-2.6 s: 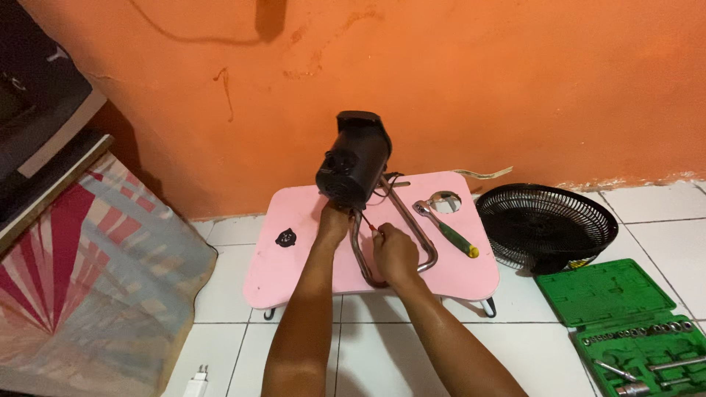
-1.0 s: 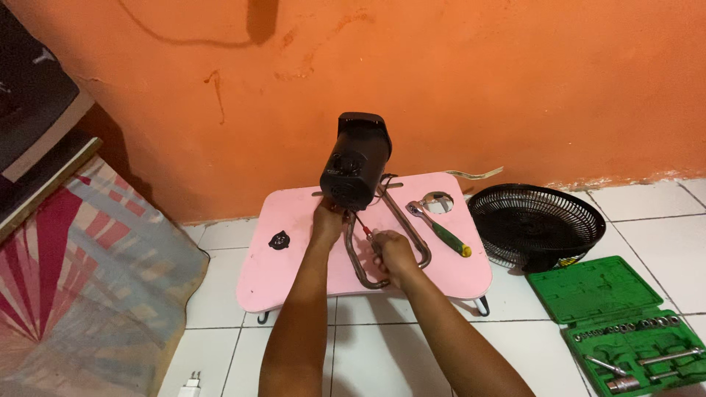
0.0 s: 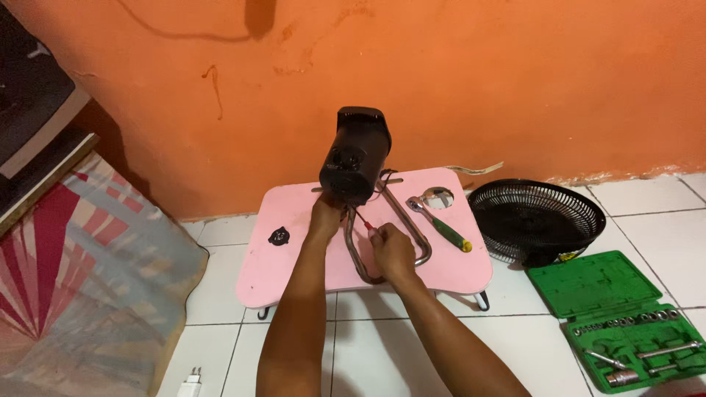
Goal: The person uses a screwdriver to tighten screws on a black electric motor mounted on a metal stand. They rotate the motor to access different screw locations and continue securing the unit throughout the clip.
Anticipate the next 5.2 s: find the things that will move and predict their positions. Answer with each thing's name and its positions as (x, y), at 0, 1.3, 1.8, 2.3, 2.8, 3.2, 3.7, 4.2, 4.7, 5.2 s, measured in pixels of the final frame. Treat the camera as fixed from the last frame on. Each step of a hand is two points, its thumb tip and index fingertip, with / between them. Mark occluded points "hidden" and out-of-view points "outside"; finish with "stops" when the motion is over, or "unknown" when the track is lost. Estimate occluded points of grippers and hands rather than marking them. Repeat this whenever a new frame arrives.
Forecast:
red-handled screwdriver: (368, 226) (365, 228) (367, 229) (364, 226) (365, 227) (365, 229) (361, 225) (364, 226) (418, 213) (441, 209)
right hand: (371, 232)/(380, 239) (368, 233)/(372, 238) (369, 234)/(377, 237) (369, 232)/(377, 240) (368, 234)/(376, 242) (368, 235)/(374, 241) (369, 228)/(365, 239) (367, 234)/(367, 235) (421, 224)/(428, 225) (438, 218)/(445, 220)

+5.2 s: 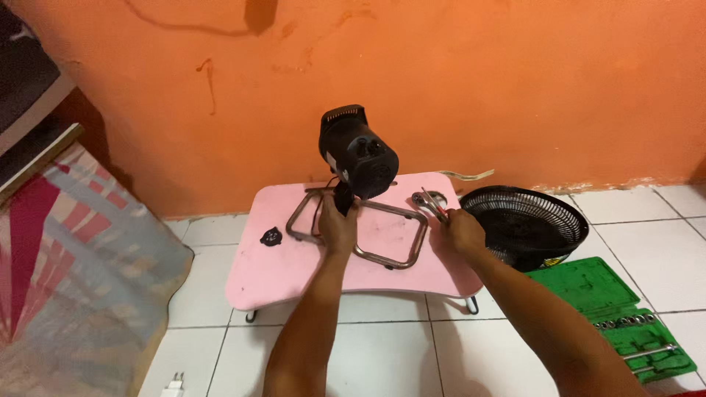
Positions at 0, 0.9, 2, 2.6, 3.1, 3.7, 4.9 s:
black fan motor on metal stand: (359, 165) (389, 159) stops
red-handled screwdriver: (441, 212) (407, 248) (399, 210) (402, 213) (420, 230) hidden (443, 234)
ratchet wrench with green and yellow handle: (443, 221) (397, 236) (349, 246) (347, 246) (370, 265) (439, 257) (522, 248)
left hand: (359, 200)/(339, 199) (348, 202)/(355, 198) (359, 201)/(360, 199) (351, 202)/(349, 198) (373, 212)/(373, 211) (438, 212)/(442, 210) (506, 201)/(522, 202)
right hand: (438, 221)/(444, 223) (410, 261)/(408, 244) (393, 221)/(399, 207) (401, 224)/(401, 212) (419, 238)/(429, 240) (462, 213)/(459, 218) (540, 209)/(532, 208)

